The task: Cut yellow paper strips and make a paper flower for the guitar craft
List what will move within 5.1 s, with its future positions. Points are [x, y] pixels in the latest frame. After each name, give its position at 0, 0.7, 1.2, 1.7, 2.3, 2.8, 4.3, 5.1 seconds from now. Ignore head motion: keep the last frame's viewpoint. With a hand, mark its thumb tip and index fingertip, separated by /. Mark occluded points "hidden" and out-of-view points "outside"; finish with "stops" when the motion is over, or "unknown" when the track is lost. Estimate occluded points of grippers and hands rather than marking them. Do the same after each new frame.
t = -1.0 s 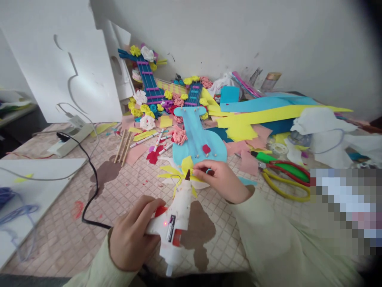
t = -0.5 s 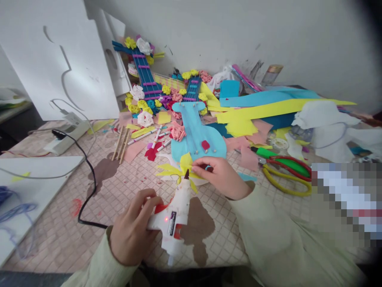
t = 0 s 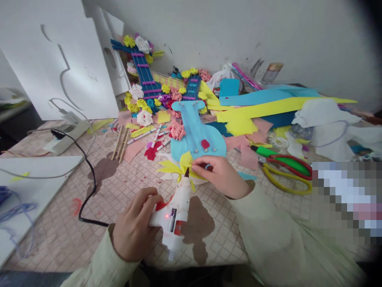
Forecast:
white hot glue gun: [175, 213] [175, 212] [174, 212] [172, 212] [169, 211] [154, 213] [84, 153] [84, 153]
left hand: [145, 220]/[162, 205] [145, 221]/[162, 207] [147, 219]/[161, 208] [150, 215]/[160, 208] [147, 217]/[158, 208] [147, 213]/[149, 207] [127, 194]/[124, 172] [185, 180]/[185, 173]

